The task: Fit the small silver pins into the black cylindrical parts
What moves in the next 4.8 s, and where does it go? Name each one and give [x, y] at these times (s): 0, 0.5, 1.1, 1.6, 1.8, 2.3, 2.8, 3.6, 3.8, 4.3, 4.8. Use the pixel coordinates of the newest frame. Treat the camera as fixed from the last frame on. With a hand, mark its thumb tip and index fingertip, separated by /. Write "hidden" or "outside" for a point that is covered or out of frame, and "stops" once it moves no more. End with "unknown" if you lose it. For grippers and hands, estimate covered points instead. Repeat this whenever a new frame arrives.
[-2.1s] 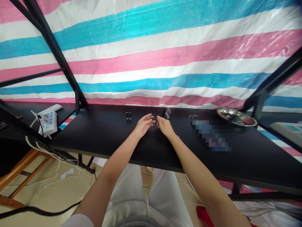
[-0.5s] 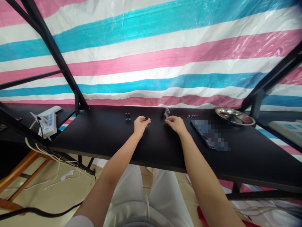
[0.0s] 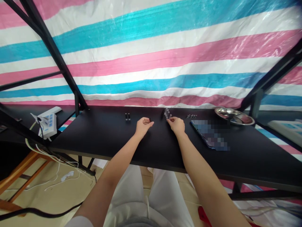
black cylindrical part: [149, 120] [158, 122] [162, 117] stops
black cylindrical part: [129, 115] [129, 115] [129, 115] [129, 115] [129, 115] [129, 116] [129, 116] [148, 119] [149, 120] [148, 120] [144, 121]
small silver pin: [129, 119] [129, 119] [129, 119] [129, 119] [129, 119] hidden hidden [152, 121] [153, 122] [153, 121] [150, 121]
left hand: [154, 122]/[150, 121] [160, 125]/[159, 124] [164, 119]/[163, 119] [165, 119]/[163, 119] [163, 121]/[160, 120] [137, 118]/[136, 111] [135, 119]/[137, 117] [150, 121]/[149, 118] [150, 120]/[150, 117] [149, 121]/[149, 119] [146, 115]/[145, 125]
right hand: [168, 120]/[168, 120] [167, 120]/[168, 121] [168, 119]/[168, 120] [167, 119]/[168, 119] [168, 120]/[169, 120] [160, 120]/[162, 125] [157, 121]/[161, 127] [153, 120]/[154, 125] [153, 120]/[154, 124] stops

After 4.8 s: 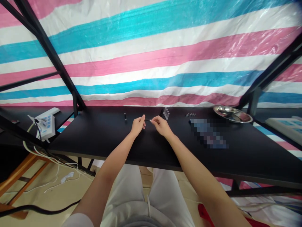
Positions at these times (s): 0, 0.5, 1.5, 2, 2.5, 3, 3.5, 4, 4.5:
black cylindrical part: [143, 120] [143, 119] [148, 120] [154, 123] [160, 119] stops
small silver pin: [149, 120] [151, 120] [167, 119] [167, 119] [167, 119] [167, 118] [168, 119] [168, 119] hidden
black cylindrical part: [125, 115] [125, 115] [125, 115] [125, 115] [125, 115] [125, 115] [125, 115] [127, 116] [145, 118]
small silver pin: [126, 119] [126, 119] [126, 119] [126, 119] [126, 119] [126, 119] [132, 119] [140, 120] [149, 120]
left hand: [145, 115]/[145, 125] [149, 118]/[147, 122] [150, 122]/[149, 121] [157, 125]/[156, 122] [162, 121]/[161, 120] [158, 126]/[157, 124] [137, 116]/[126, 111] [134, 116]/[125, 113] [146, 115]/[146, 115]
right hand: [151, 121]/[152, 122] [150, 123]/[150, 122] [167, 120]/[168, 122] [167, 121]/[168, 121] [167, 121]/[168, 121] [167, 121]/[172, 117] [170, 119]/[172, 117] [170, 118]/[171, 116] [159, 120]/[158, 121]

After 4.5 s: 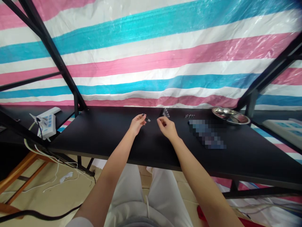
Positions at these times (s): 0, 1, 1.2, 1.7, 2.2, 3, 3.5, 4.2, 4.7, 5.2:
black cylindrical part: [144, 118] [150, 119] [150, 119] [147, 120] [145, 118] [140, 118] [158, 123] [160, 123] [161, 122] [160, 121]
small silver pin: [149, 120] [154, 120] [154, 121] [152, 122] [150, 120] [162, 124] [167, 123] stops
left hand: [145, 115]/[145, 115] [151, 118]/[151, 119] [150, 117]/[150, 120] [147, 115]/[147, 121] [143, 113]/[144, 119] [145, 115]/[143, 118] [163, 124]/[160, 125] [162, 127]/[159, 121] [164, 127]/[166, 120] [164, 126]/[165, 125]
right hand: [158, 120]/[157, 121] [156, 120]/[158, 127] [155, 121]/[157, 128] [152, 123]/[154, 128] [153, 123]/[155, 127] [161, 127]/[161, 125] [167, 125]/[167, 125] stops

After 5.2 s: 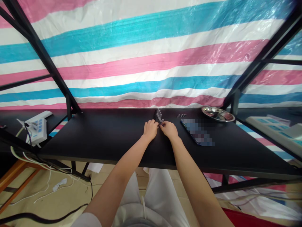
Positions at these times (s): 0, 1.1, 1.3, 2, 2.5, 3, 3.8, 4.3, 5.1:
black cylindrical part: [154, 122] [147, 119] [146, 119] [149, 120] [150, 121] [150, 122] [151, 125] [152, 122] [121, 118]
small silver pin: [160, 124] [156, 125] [155, 126] [154, 127] [154, 127] [154, 125] [153, 127] [154, 124] [121, 122]
left hand: [158, 127]/[158, 126] [150, 119]/[147, 118] [149, 119]/[147, 118] [151, 119]/[149, 118] [152, 121]/[153, 120] [153, 121]/[152, 121] [151, 121]/[152, 124] [153, 122]/[154, 123] [122, 120]/[122, 121]
right hand: [160, 125]/[161, 125] [156, 127]/[156, 127] [154, 127]/[154, 127] [154, 128]/[154, 128] [154, 128]/[154, 129] [154, 128]/[155, 128] [153, 128]/[156, 129] [153, 126]/[156, 128] [153, 127]/[153, 127]

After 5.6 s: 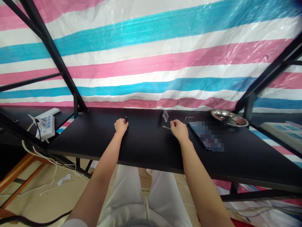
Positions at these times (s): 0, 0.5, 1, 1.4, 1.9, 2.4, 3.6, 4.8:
small silver pin: [166, 127] [165, 127] [164, 123] [166, 122] [172, 119] [173, 120] [166, 120] [162, 125]
left hand: [127, 122]/[127, 123] [127, 123]/[126, 123] [128, 123]/[127, 123] [128, 122]/[125, 118] [148, 127]/[151, 118] [158, 124]/[163, 118] [160, 122]/[159, 122] [159, 126]/[158, 125]
right hand: [171, 123]/[170, 124] [164, 129]/[164, 128] [162, 124]/[164, 123] [164, 123]/[166, 123] [171, 119]/[173, 120] [171, 120]/[173, 120] [171, 117]/[171, 119] [162, 128]/[159, 124]

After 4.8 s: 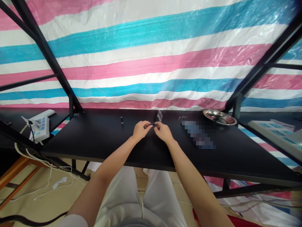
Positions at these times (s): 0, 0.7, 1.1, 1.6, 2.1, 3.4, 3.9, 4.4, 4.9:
black cylindrical part: hidden hidden hidden hidden hidden [156, 118] [150, 120] [139, 124] [138, 124]
small silver pin: hidden hidden hidden hidden hidden [159, 119] [159, 119] [159, 119] [149, 121]
black cylindrical part: [151, 125] [125, 119] stops
small silver pin: [155, 125] [126, 122] stops
left hand: [152, 126]/[151, 125] [125, 118]/[125, 116] [125, 120]/[125, 118] [125, 120]/[125, 119] [126, 120]/[125, 118] [153, 125]/[157, 115] [150, 121]/[151, 120] [139, 124]/[139, 123] [138, 125]/[138, 123]
right hand: [156, 128]/[153, 124] [153, 129]/[150, 128] [153, 128]/[150, 128] [153, 128]/[150, 127] [154, 128]/[150, 127] [159, 127]/[159, 124] [155, 125]/[158, 120] [155, 126]/[156, 122] [150, 124]/[149, 125]

